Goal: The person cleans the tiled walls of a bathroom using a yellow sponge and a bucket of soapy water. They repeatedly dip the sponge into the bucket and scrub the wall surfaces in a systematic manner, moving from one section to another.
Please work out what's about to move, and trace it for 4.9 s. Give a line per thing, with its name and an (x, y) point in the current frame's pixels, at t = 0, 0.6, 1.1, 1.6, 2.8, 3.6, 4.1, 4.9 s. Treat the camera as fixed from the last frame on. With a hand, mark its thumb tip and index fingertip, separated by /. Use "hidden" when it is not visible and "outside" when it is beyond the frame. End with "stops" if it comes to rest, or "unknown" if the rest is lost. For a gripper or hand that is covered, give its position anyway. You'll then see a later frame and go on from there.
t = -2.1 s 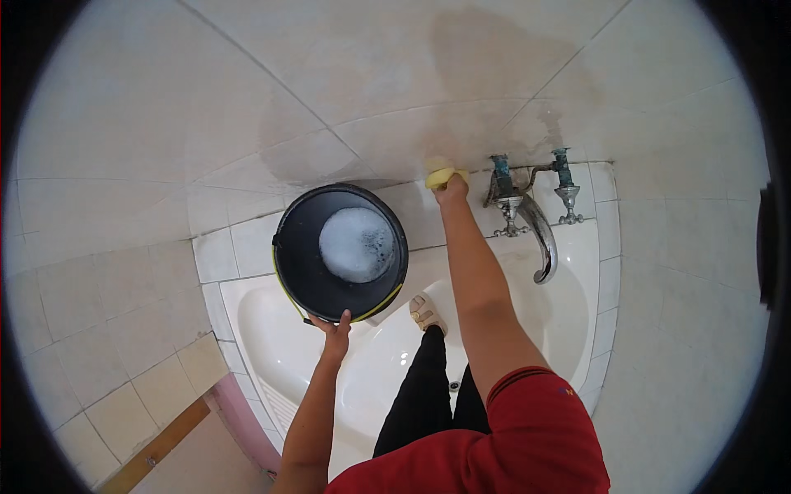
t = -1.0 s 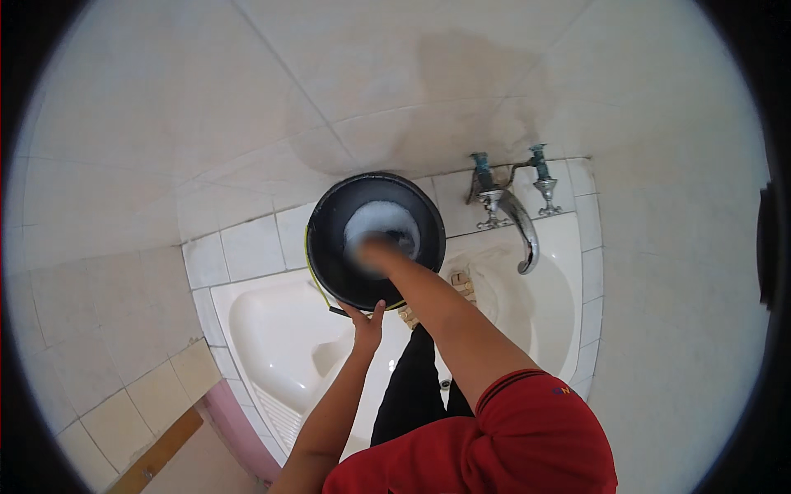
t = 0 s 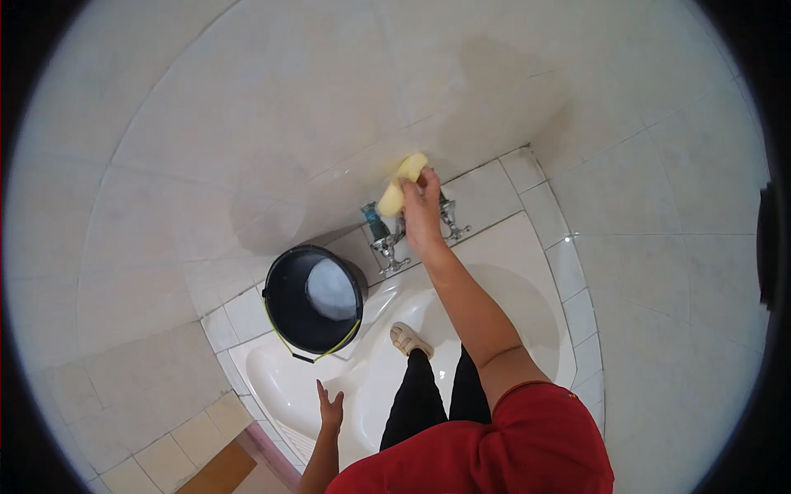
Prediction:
yellow sponge: (402, 184) (484, 116) (478, 168) (517, 166) (490, 173) (505, 148) (561, 85) (528, 18)
left hand: (341, 395)/(317, 381) (354, 358)/(337, 340) (357, 370)/(341, 355) (364, 372)/(351, 357) (378, 365)/(370, 352) (386, 352)/(378, 339) (390, 338)/(383, 322) (459, 156)/(463, 135)
right hand: (407, 177)/(417, 168) (466, 129)/(492, 115) (491, 144)/(489, 145) (500, 181)/(508, 172) (495, 187)/(494, 173) (504, 141)/(503, 142) (550, 87)/(577, 85) (547, 32)/outside

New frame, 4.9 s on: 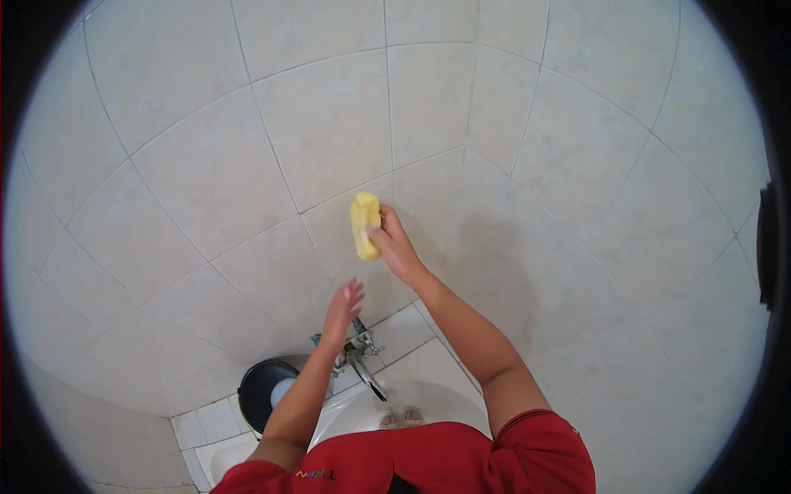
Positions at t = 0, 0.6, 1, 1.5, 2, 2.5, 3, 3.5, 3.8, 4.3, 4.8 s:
yellow sponge: (365, 225) (435, 150) (519, 72) outside (515, 105) (525, 118) (529, 172) (504, 176) (492, 143) (562, 110) (602, 105)
left hand: (347, 290)/(356, 282) (432, 154)/(422, 137) (537, 93)/(516, 68) (515, 12)/outside (525, 129)/(511, 104) (534, 145)/(525, 120) (532, 196)/(527, 175) (513, 195)/(500, 177) (504, 158)/(486, 143) (565, 135)/(563, 109) (590, 129)/(602, 106)
right hand: (369, 230)/(369, 208) (692, 206)/(706, 177) (700, 216)/(713, 187) unknown

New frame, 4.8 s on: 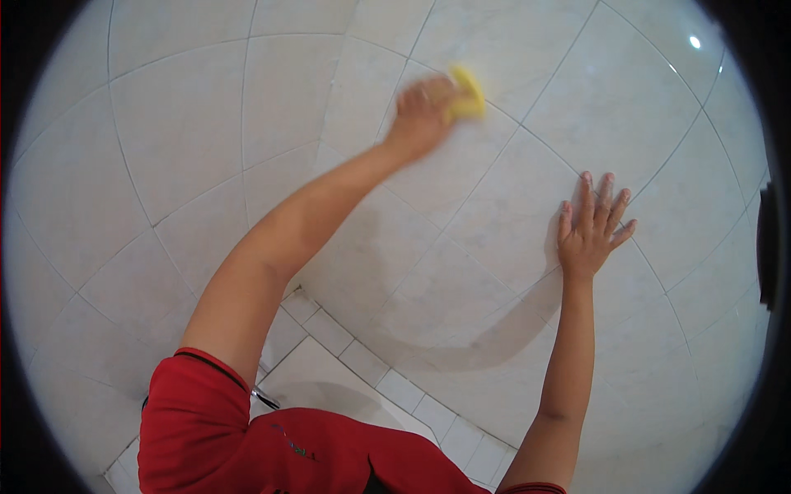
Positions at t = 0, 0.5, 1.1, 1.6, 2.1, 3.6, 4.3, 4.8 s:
yellow sponge: (465, 95) (511, 185) (554, 239) (687, 272) (619, 217) (583, 140) (555, 259) (529, 240)
left hand: (449, 118)/(465, 96) (487, 192)/(512, 190) (521, 262)/(537, 244) (437, 264)/(430, 235) (274, 312)/(265, 301) (248, 347)/(244, 335) (266, 336)/(266, 324) (277, 335)/(278, 324)
right hand: (572, 202)/(588, 177) (568, 200)/(585, 173) (528, 276)/(527, 251) (668, 284)/(687, 268) (606, 242)/(609, 224) (559, 177)/(562, 147) (558, 280)/(553, 264) (538, 259)/(527, 242)

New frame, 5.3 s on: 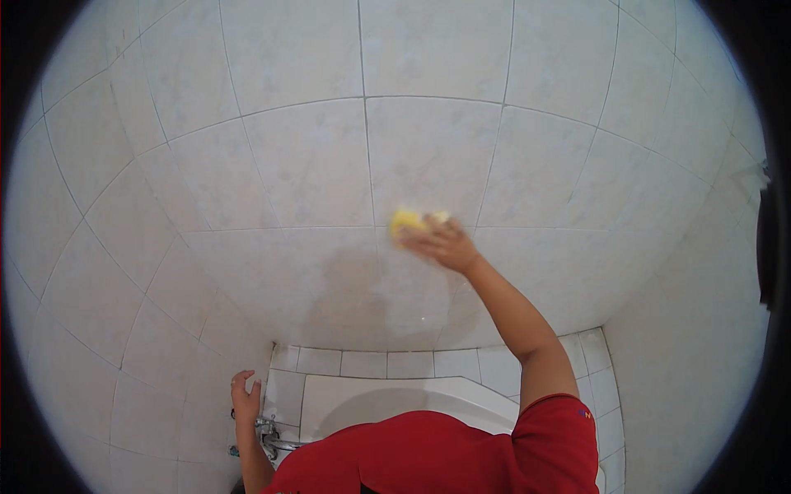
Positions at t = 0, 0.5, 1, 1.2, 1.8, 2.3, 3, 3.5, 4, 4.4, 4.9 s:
yellow sponge: (414, 225) (489, 216) (540, 154) (553, 123) (452, 174) (478, 229) (611, 161) (622, 104) (616, 146) (559, 203) (501, 209)
left hand: (257, 384)/(252, 375) (276, 370)/(271, 360) (298, 362)/(293, 353) (302, 363)/(296, 353) (304, 363)/(298, 353) (301, 366)/(294, 357) (299, 361)/(294, 351) (288, 373)/(282, 364) (289, 365)/(283, 355) (298, 356)/(293, 346) (301, 362)/(296, 353)
right hand: (430, 233)/(410, 230) (495, 233)/(492, 218) (531, 182)/(535, 161) (533, 158)/(535, 132) (480, 181)/(464, 168) (497, 235)/(484, 224) (583, 172)/(598, 147) (590, 115)/(604, 94) (588, 158)/(607, 137) (545, 225)/(554, 209) (500, 237)/(495, 216)

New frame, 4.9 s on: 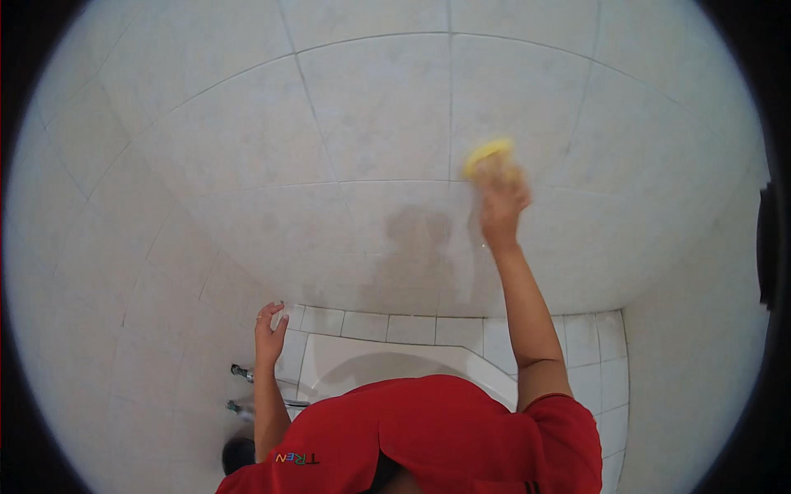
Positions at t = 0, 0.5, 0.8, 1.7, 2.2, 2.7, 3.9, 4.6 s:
yellow sponge: (491, 161) (412, 185) (361, 166) (302, 216) (273, 256) (230, 235) (333, 305) (338, 302)
left hand: (285, 318)/(282, 308) (289, 333)/(283, 323) (293, 340)/(286, 330) (321, 212)/(294, 212) (276, 250)/(268, 259) (242, 234)/(227, 237) (326, 299)/(329, 303) (339, 296)/(337, 305)
right hand: (491, 193)/(482, 168) (430, 204)/(408, 191) (377, 192)/(359, 179) (336, 200)/(316, 193) (351, 191)/(344, 187) (350, 194)/(349, 184) (352, 190)/(347, 180) (349, 207)/(353, 175)

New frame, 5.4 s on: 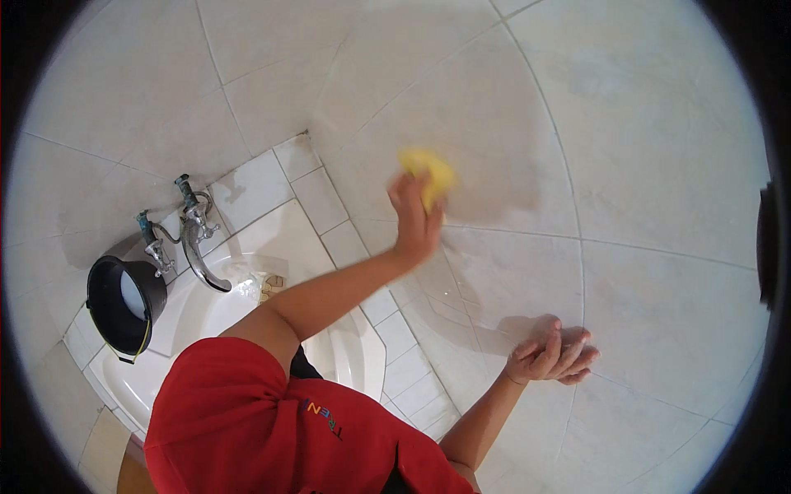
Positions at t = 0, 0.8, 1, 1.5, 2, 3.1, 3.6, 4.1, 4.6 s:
yellow sponge: (429, 174) (481, 217) (480, 58) (517, 333) (499, 341) (524, 231) (621, 381) (573, 428) (604, 452)
left hand: (438, 207)/(428, 183) (462, 220)/(481, 210) (496, 108)/(481, 63) (490, 346)/(513, 328) (458, 361)/(484, 336) (290, 252)/(300, 228) (241, 220)/(250, 201) (276, 235)/(285, 215) (326, 264)/(337, 243)
right hand: (552, 339)/(554, 325) (549, 330)/(553, 313) (546, 326)/(549, 307) (508, 349)/(543, 331) (489, 350)/(532, 335) (510, 267)/(517, 252) (585, 364)/(612, 368) (555, 409)/(572, 421) (586, 432)/(606, 448)

